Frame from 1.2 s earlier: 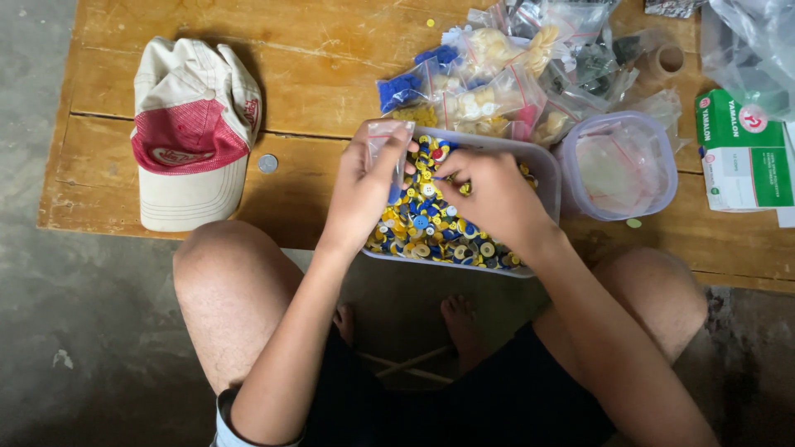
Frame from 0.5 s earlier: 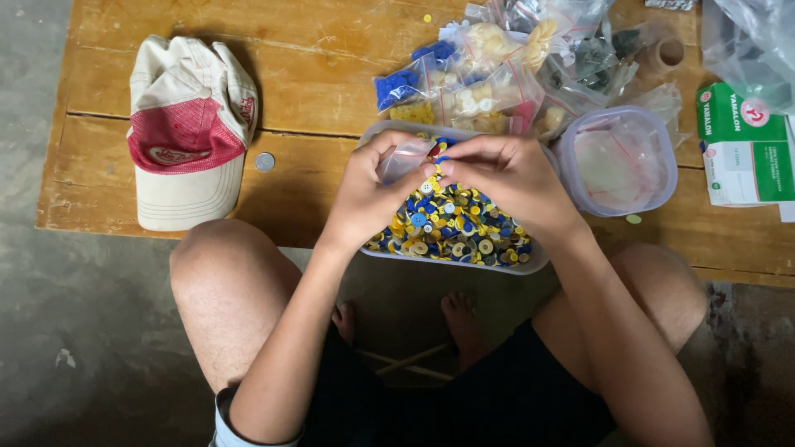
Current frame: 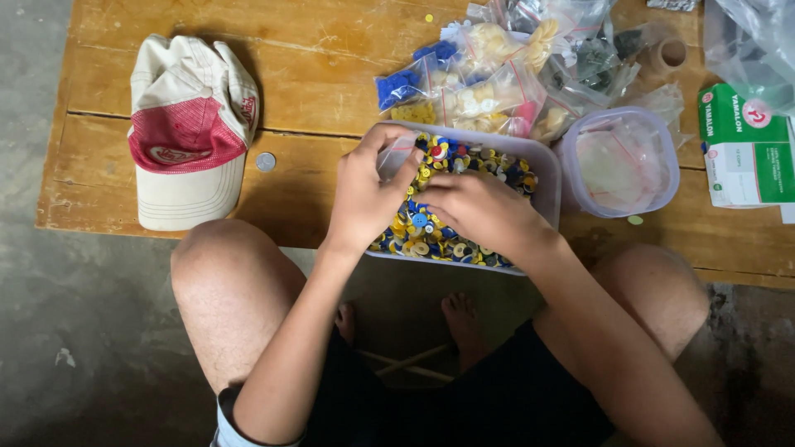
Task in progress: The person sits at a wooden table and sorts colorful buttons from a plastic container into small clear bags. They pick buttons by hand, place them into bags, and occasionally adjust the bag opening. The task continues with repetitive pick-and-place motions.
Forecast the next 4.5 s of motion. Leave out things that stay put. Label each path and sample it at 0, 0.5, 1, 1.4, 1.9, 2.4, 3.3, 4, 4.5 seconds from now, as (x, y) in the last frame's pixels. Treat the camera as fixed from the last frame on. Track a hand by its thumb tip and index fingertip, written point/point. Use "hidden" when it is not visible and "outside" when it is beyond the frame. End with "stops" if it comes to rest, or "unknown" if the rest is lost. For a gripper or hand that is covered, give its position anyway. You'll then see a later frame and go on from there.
small blue button: hidden hidden (427, 188) (434, 162) (436, 159) (437, 164) (453, 140) (426, 162) hidden
left hand: (418, 152)/(415, 131) (423, 155)/(419, 137) (426, 167)/(425, 149) (431, 168)/(430, 147) (435, 167)/(427, 152) (433, 173)/(429, 162) (440, 154)/(450, 159) (444, 177)/(442, 158) (445, 156)/(452, 153)
right hand: (433, 204)/(421, 205) (428, 206)/(426, 201) (433, 190)/(425, 184) (444, 174)/(438, 159) (442, 172)/(433, 153) (445, 171)/(438, 156) (455, 148)/(446, 136) (450, 165)/(420, 155) (434, 177)/(426, 177)

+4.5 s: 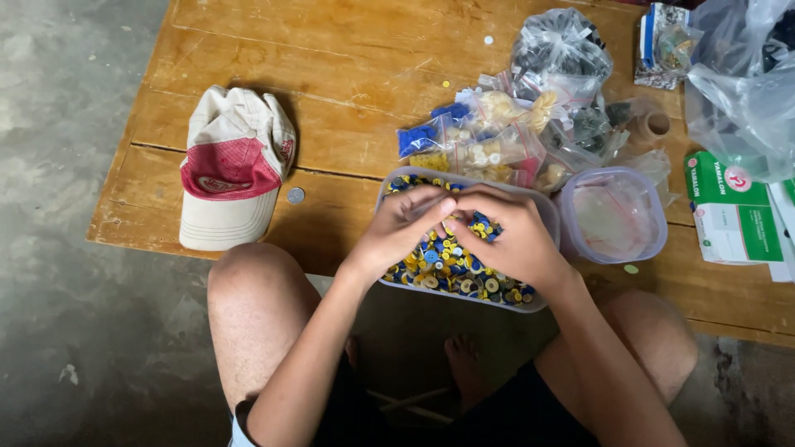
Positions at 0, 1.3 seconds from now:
small clear zip bag: (425, 209) (401, 195)
left hand: (460, 199)/(465, 197) (388, 160)/(422, 162)
right hand: (450, 216)/(444, 215) (433, 219)/(433, 211)

